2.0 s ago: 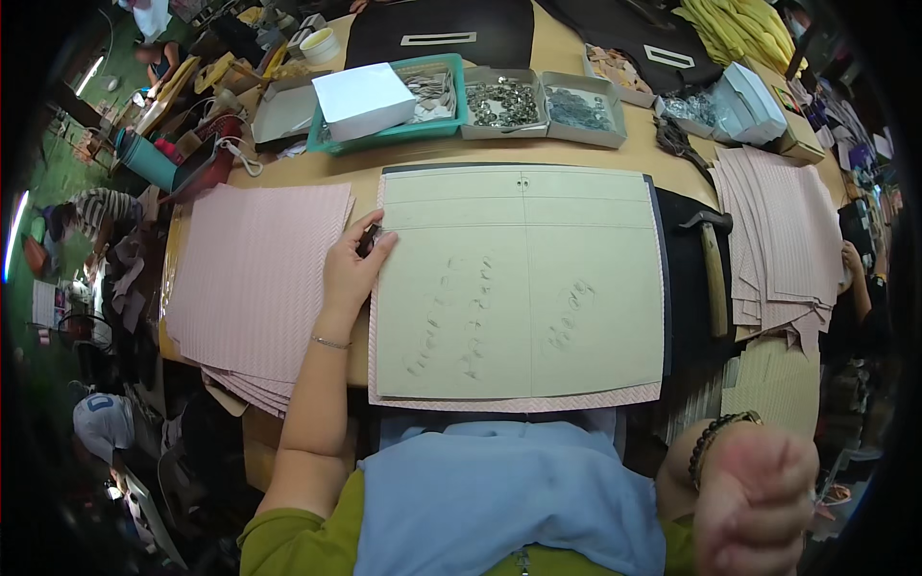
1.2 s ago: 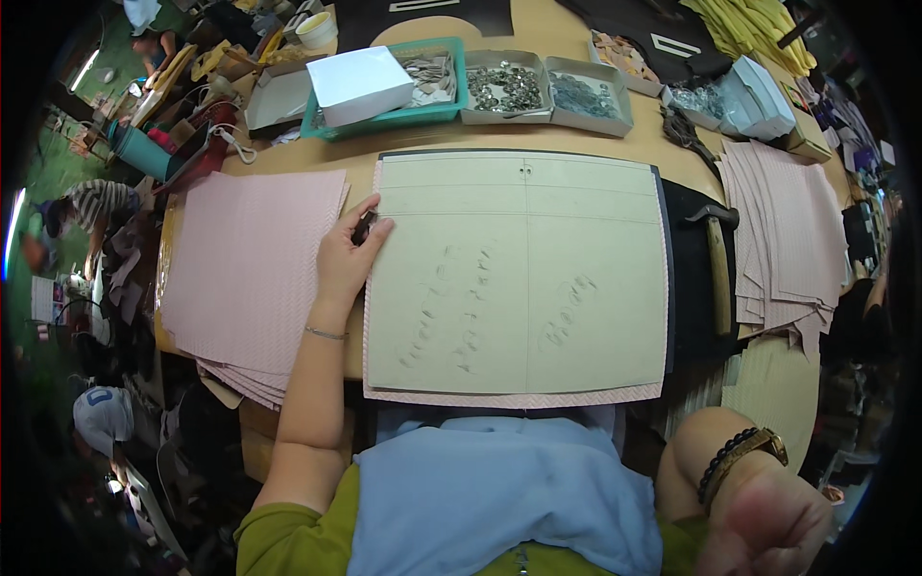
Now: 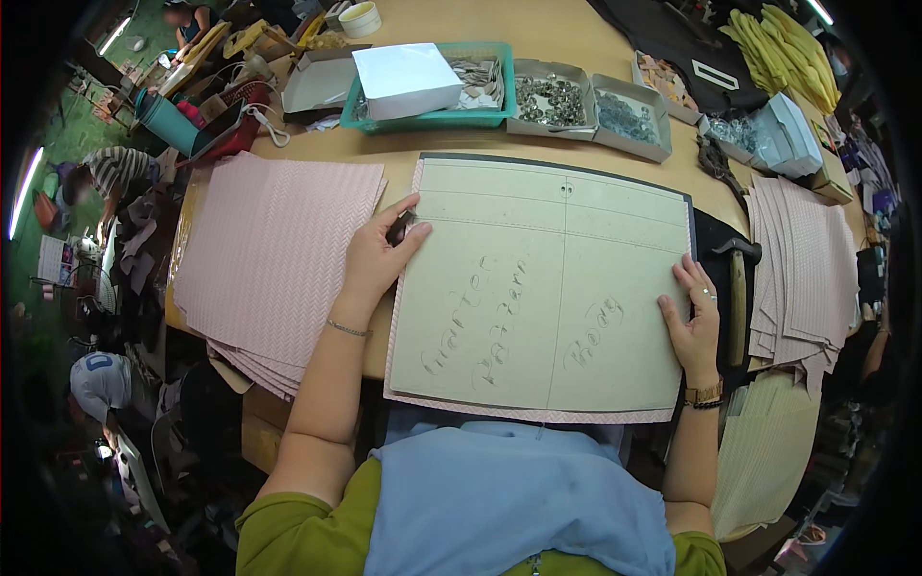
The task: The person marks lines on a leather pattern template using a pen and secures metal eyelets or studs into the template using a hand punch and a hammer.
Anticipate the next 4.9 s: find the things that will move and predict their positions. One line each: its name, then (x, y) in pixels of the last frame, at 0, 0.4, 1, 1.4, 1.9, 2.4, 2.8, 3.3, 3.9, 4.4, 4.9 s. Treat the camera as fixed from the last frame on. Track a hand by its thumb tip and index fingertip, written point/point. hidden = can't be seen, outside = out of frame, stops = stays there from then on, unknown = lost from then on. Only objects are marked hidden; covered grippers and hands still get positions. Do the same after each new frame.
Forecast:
metal hand punch: (401, 228) (399, 229) (392, 226) (389, 227) (389, 224) (395, 226) (391, 226) (398, 227) (401, 228) (436, 175) (429, 169)
left hand: (425, 230)/(414, 203) (425, 230)/(414, 202) (418, 226)/(411, 197) (416, 227)/(409, 197) (414, 224)/(407, 196) (419, 226)/(412, 198) (416, 226)/(410, 196) (422, 228)/(411, 198) (426, 231)/(415, 202) (430, 227)/(447, 167) (423, 226)/(446, 163)
right hand: (665, 300)/(678, 266) (665, 303)/(677, 270) (652, 267)/(675, 230) (647, 274)/(674, 234) (647, 272)/(674, 231) (650, 266)/(676, 226) (645, 264)/(674, 225) (650, 264)/(676, 223) (655, 261)/(677, 220) (675, 236)/(679, 217) (663, 234)/(674, 210)

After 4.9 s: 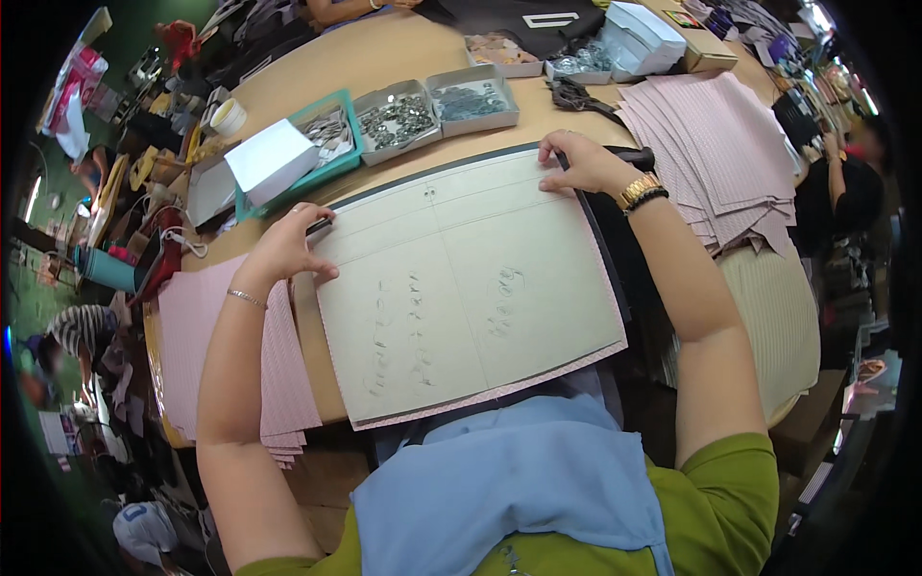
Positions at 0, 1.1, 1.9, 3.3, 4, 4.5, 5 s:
metal hand punch: (318, 226) (322, 221) (398, 190) (409, 174) (418, 173) (420, 173) (430, 172)
wooden-handled hammer: (641, 161) (641, 161) (641, 161) (641, 161) (641, 161) (641, 161) (649, 196)
left hand: (332, 275)/(330, 215) (334, 274)/(332, 211) (410, 233)/(404, 180) (407, 162)/(403, 154) (422, 168)/(412, 157) (426, 170)/(417, 158) (436, 169)/(428, 163)
right hand: (544, 185)/(546, 159) (466, 234)/(457, 189) (439, 257)/(432, 199) (444, 249)/(446, 220) (444, 250)/(446, 222) (444, 250)/(446, 223) (642, 206)/(662, 189)

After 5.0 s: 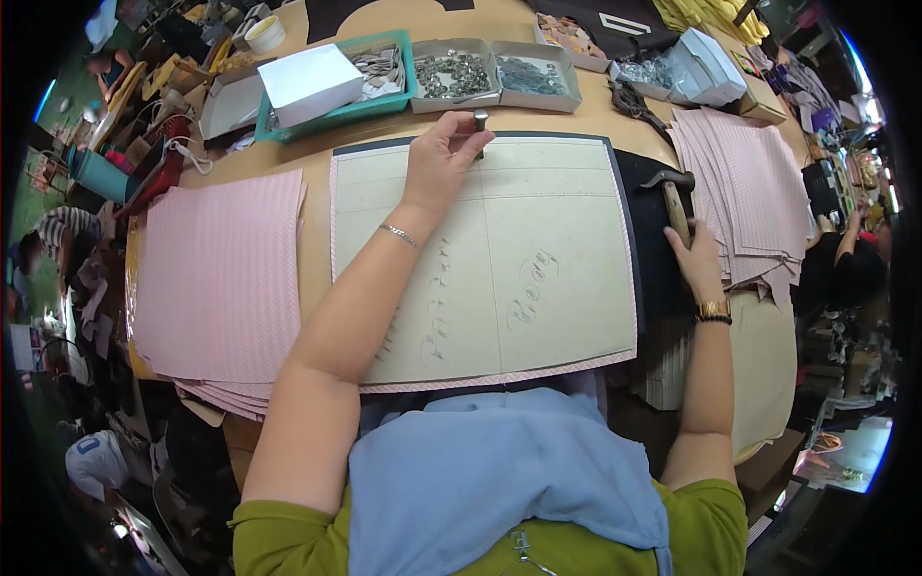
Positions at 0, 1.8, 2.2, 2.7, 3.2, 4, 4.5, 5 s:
pale green pattern template: (487, 259) (479, 256) (416, 224) (465, 211) (637, 103) (718, 118) (690, 136) (529, 258)
pink textured leather sheet: (488, 264) (488, 261) (617, 235) (756, 184) stops
pink textured leather sheet: (219, 278) (219, 278) (219, 278) (219, 278) (196, 304) (421, 256) (496, 255) (482, 253)
metal hand punch: (480, 134) (295, 225) (256, 240) (279, 232) (280, 253) (517, 200) (483, 185) (332, 237)
left hand: (488, 133)/(479, 125) (317, 217)/(313, 221) (275, 231)/(282, 217) (298, 229)/(306, 206) (300, 262)/(277, 260) (533, 211)/(537, 199) (507, 204)/(493, 190) (354, 236)/(340, 227)
right hand: (669, 223)/(690, 213) (620, 252)/(616, 231) (694, 190)/(706, 166) (699, 176)/(695, 153) (752, 225)/(735, 199) (782, 244)/(774, 221) (769, 243)/(758, 219) (653, 264)/(653, 232)

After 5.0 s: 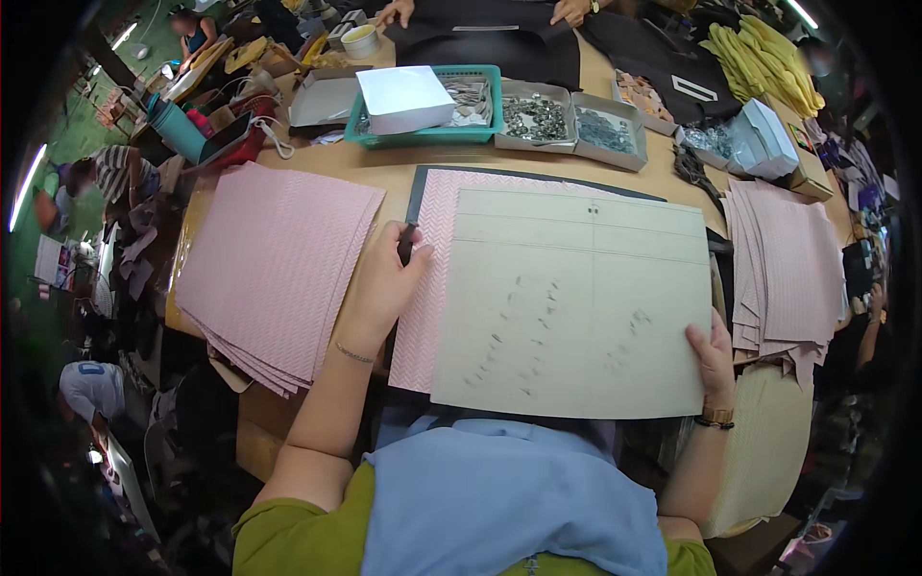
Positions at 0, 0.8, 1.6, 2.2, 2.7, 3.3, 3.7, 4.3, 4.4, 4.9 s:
pale green pattern template: (579, 302) (555, 289) (546, 292) (534, 293) (532, 287) (529, 290) (542, 290) (544, 288) (542, 288) (539, 295)
metal hand punch: (406, 243) (402, 218) (402, 233) (388, 238) (387, 235) (386, 238) (402, 236) (427, 176) (429, 175) (422, 174)
left hand: (427, 247)/(415, 237) (425, 233)/(410, 225) (422, 237)/(413, 218) (413, 239)/(406, 220) (413, 236)/(406, 217) (415, 240)/(406, 219) (428, 242)/(418, 220) (440, 208)/(435, 174) (442, 210)/(438, 176) (434, 209)/(434, 172)
right hand: (690, 327)/(696, 297) (663, 314)/(686, 277) (655, 313)/(677, 274) (653, 271)/(671, 243) (630, 249)/(655, 220) (630, 247)/(653, 217) (637, 250)/(657, 217) (651, 233)/(658, 213) (651, 232)/(658, 214) (641, 231)/(656, 198)

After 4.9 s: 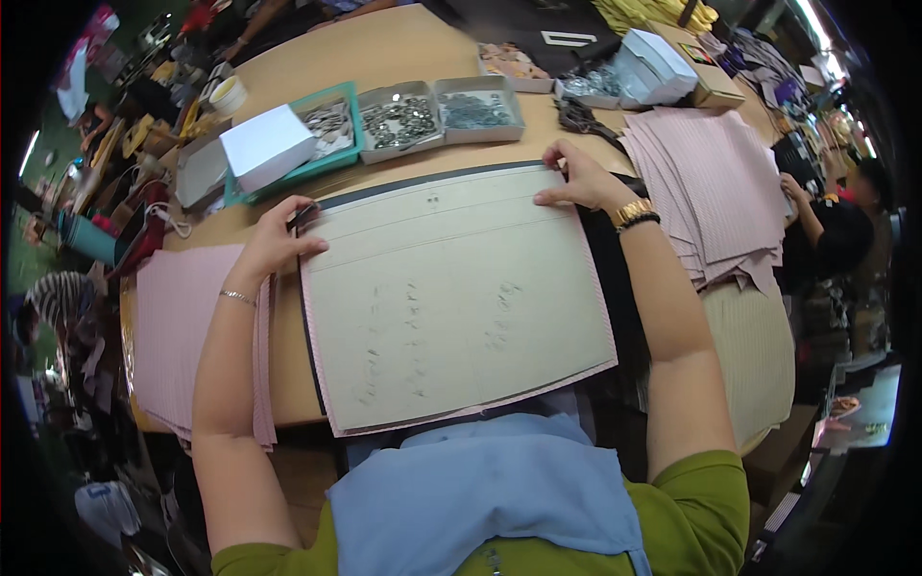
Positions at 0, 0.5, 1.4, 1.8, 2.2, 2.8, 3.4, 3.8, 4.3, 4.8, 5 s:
metal hand punch: (304, 216) (306, 221) (413, 217) (443, 215) (403, 275) (638, 178) (620, 155) (591, 157) (598, 163) (609, 173) (612, 180)
left hand: (325, 246)/(316, 209) (328, 244)/(319, 210) (422, 222)/(421, 207) (451, 194)/(456, 189) (424, 281)/(418, 254) (206, 449)/(204, 447) (218, 435)/(218, 429) (220, 437)/(216, 428) (221, 447)/(217, 436) (178, 465)/(178, 459) (114, 482)/(112, 465)
right hand: (538, 200)/(547, 161) (537, 204)/(542, 193) (507, 223)/(526, 203) (512, 220)/(528, 202) (443, 299)/(422, 263) (649, 174)/(656, 174) (625, 167)/(636, 164) (596, 162)/(609, 159) (609, 166)/(618, 164) (614, 181)/(625, 182) (593, 178)/(605, 165)

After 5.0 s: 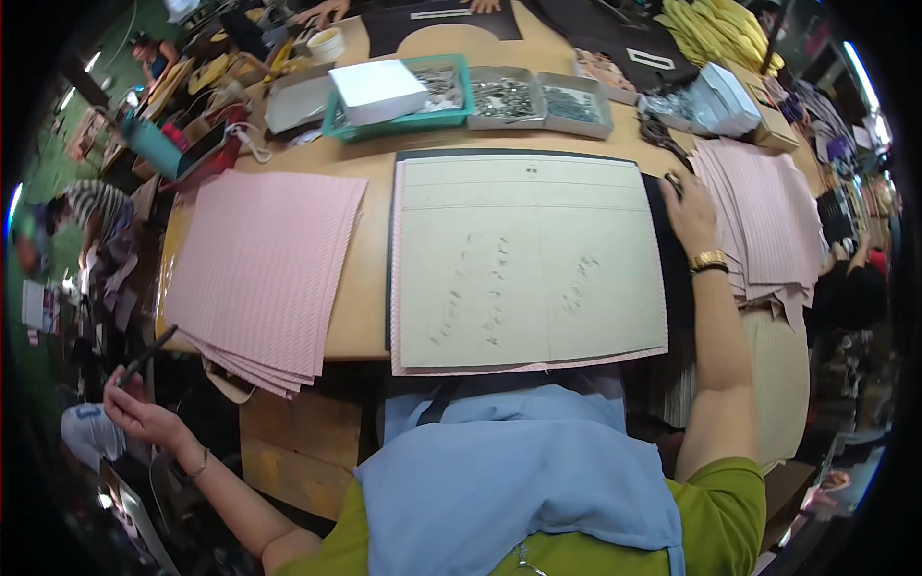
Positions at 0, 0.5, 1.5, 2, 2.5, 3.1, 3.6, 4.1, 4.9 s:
black pen: (147, 354) (513, 225) (194, 401) hidden hidden hidden hidden hidden hidden
blue-capped ballpoint pen: hidden hidden hidden hidden hidden (192, 393) (443, 209) (593, 136) (551, 142)
left hand: (118, 389)/(121, 372) (485, 162)/(492, 170) (173, 403)/(174, 399) (203, 382)/(203, 379) (246, 365)/(247, 367) (182, 396)/(181, 393) (408, 212)/(398, 204) (523, 228)/(512, 182) (518, 238)/(509, 195)
right hand: (656, 179)/(667, 171) (509, 252)/(516, 262) (299, 384)/(263, 374) (266, 332)/(244, 320) (268, 337)/(246, 323) (260, 390)/(249, 341) (426, 235)/(466, 219) (556, 137)/(551, 136) (528, 158)/(531, 160)

